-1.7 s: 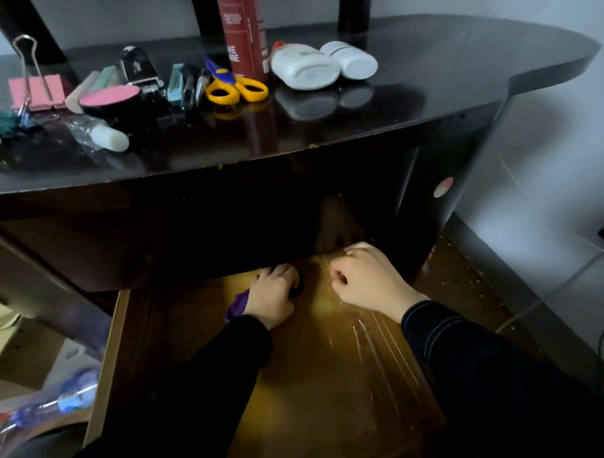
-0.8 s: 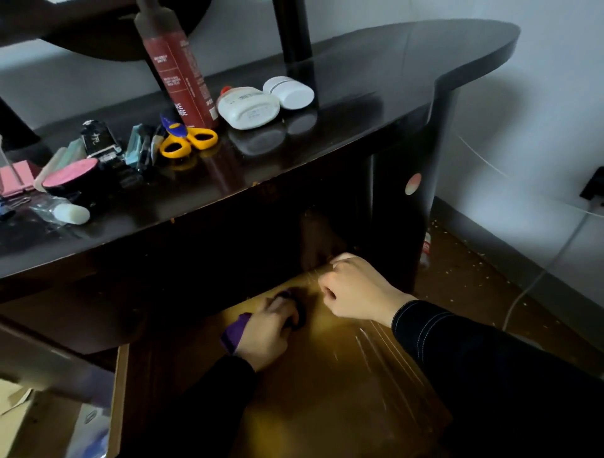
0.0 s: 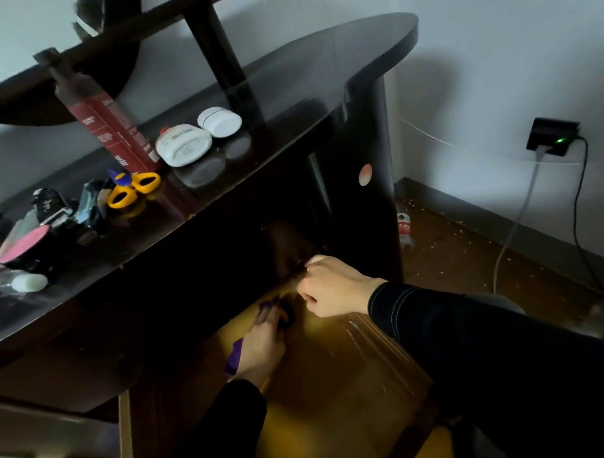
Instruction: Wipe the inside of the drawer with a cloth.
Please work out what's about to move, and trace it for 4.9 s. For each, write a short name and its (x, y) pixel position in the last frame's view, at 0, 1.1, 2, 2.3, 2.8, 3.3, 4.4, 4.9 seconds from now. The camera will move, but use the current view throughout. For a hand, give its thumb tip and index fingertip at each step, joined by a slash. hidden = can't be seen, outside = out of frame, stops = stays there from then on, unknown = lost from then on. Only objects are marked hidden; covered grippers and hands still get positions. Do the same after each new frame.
purple cloth: (236, 354) (246, 334) (259, 330) (304, 311) (262, 352) (264, 352) (305, 380) (310, 375)
left hand: (278, 332)/(286, 318) (284, 308)/(289, 297) (297, 314)/(307, 304) (292, 322)/(304, 313) (304, 351)/(319, 344) (307, 341)/(321, 333) (339, 388)/(340, 353) (328, 373)/(320, 341)
right hand: (309, 295)/(319, 302) (334, 301)/(333, 307) (333, 297)/(333, 305) (332, 299)/(336, 308) (334, 298)/(336, 307) (334, 298)/(337, 307) (334, 301)/(336, 309) (336, 304)/(337, 311)

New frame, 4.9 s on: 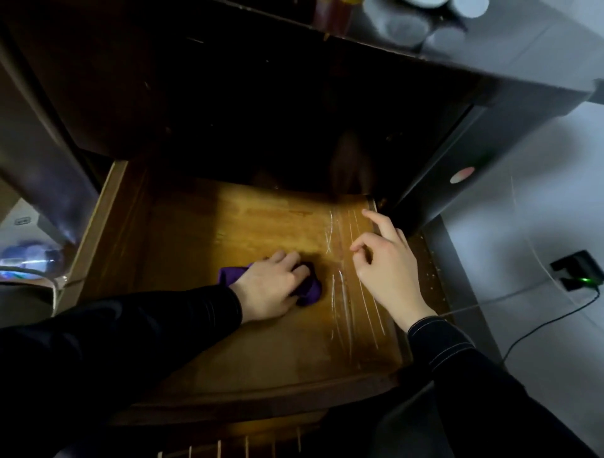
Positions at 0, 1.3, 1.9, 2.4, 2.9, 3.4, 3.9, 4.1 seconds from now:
purple cloth: (283, 283) (329, 333) (320, 285) (288, 255) (316, 248) (324, 263) (330, 255) (326, 290)
left hand: (300, 293)/(310, 265) (318, 334)/(339, 319) (318, 291)/(328, 274) (314, 222)/(316, 204) (309, 249)/(323, 229) (311, 266)/(338, 245) (319, 258)/(344, 237) (308, 302)/(342, 289)
right hand: (355, 252)/(353, 257) (357, 250)/(353, 255) (360, 248)/(355, 254) (360, 245)/(354, 253) (359, 244)/(355, 252) (364, 242)/(358, 227) (373, 240)/(381, 216) (373, 242)/(380, 218)

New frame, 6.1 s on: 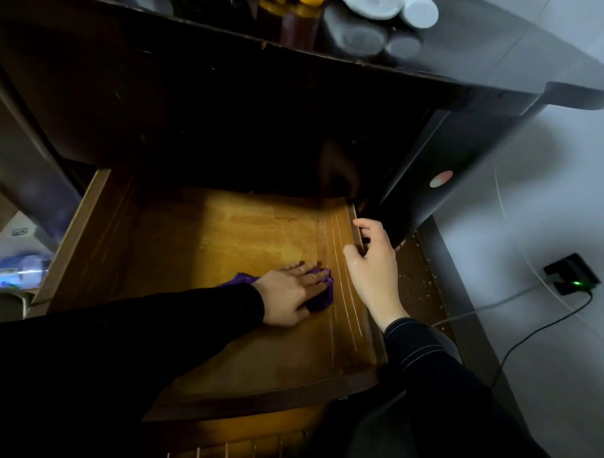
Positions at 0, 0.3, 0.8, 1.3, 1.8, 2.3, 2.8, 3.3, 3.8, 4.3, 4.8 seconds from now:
purple cloth: (293, 291) (253, 302) (258, 309) (255, 299) (317, 258) (289, 287) (233, 275) (169, 292) (140, 325) (119, 358) (104, 373)
left hand: (311, 309)/(329, 279) (302, 357)/(329, 350) (296, 371)/(325, 366) (305, 330)/(328, 326) (307, 264)/(321, 240) (269, 303)/(290, 279) (205, 242)/(249, 242) (98, 262)/(115, 231) (114, 203)/(95, 185) (101, 190)/(93, 189) (101, 192)/(91, 190)
right hand: (348, 245)/(356, 220) (348, 245)/(356, 221) (347, 245)/(355, 221) (349, 245)/(356, 221) (349, 244)/(356, 219) (345, 246)/(354, 220) (255, 224)/(244, 225) (150, 289)/(156, 275) (135, 332)/(132, 298) (127, 366)/(104, 335) (126, 365)/(77, 375)

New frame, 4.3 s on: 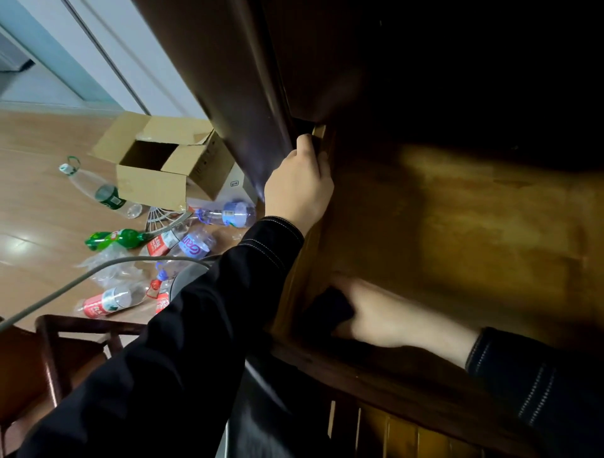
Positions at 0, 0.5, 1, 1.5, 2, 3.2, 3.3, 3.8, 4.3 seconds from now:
purple cloth: (328, 314) (320, 326) (325, 327) (310, 322) (325, 331) (342, 337) (352, 340) (378, 352) (366, 345)
right hand: (336, 324)/(315, 288) (338, 324)/(300, 321) (334, 333)/(294, 327) (320, 324)/(287, 319) (337, 330)/(303, 322) (346, 346)/(324, 329) (357, 350)/(335, 342) (384, 353)/(390, 351) (367, 353)/(345, 344)

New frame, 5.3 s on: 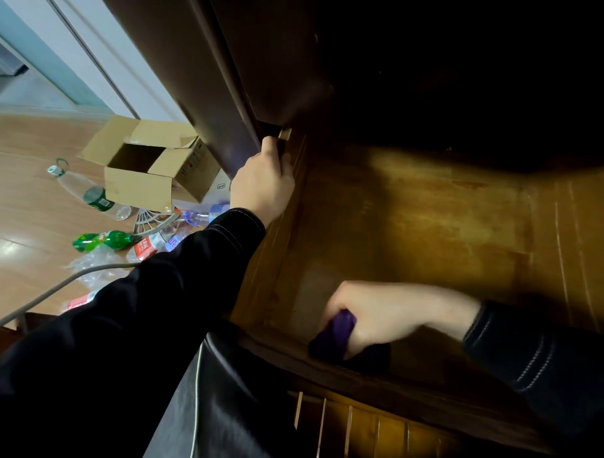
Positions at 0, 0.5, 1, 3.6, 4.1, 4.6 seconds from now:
purple cloth: (340, 340) (319, 334) (337, 341) hidden hidden (383, 302)
left hand: (284, 152)/(273, 151) (285, 153)/(275, 152) (285, 153)/(273, 151) (302, 179)/(293, 176) (301, 180)/(292, 177) (309, 188)/(302, 179)
right hand: (337, 349)/(322, 340) (326, 341)/(304, 340) (347, 353)/(319, 350) unknown

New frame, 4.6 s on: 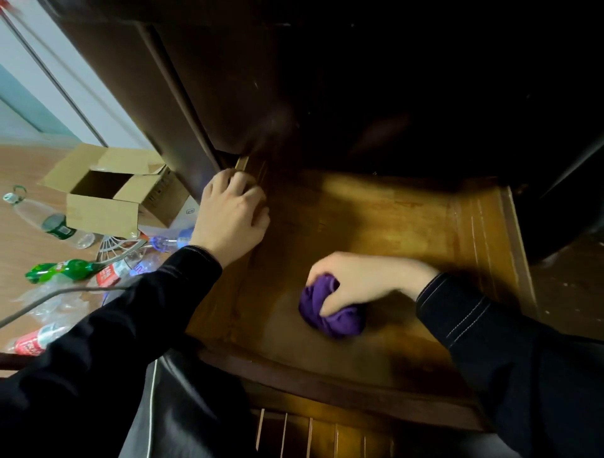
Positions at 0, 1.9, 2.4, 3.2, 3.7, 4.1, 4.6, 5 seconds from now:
purple cloth: (330, 310) (340, 362) (351, 363) (369, 364) (359, 367) (363, 371) (365, 368) (367, 373)
left hand: (264, 209)/(258, 201) (369, 373)/(373, 374) unknown
right hand: (319, 315)/(308, 295) (455, 240)/(454, 251) (456, 237)/(454, 248) stops

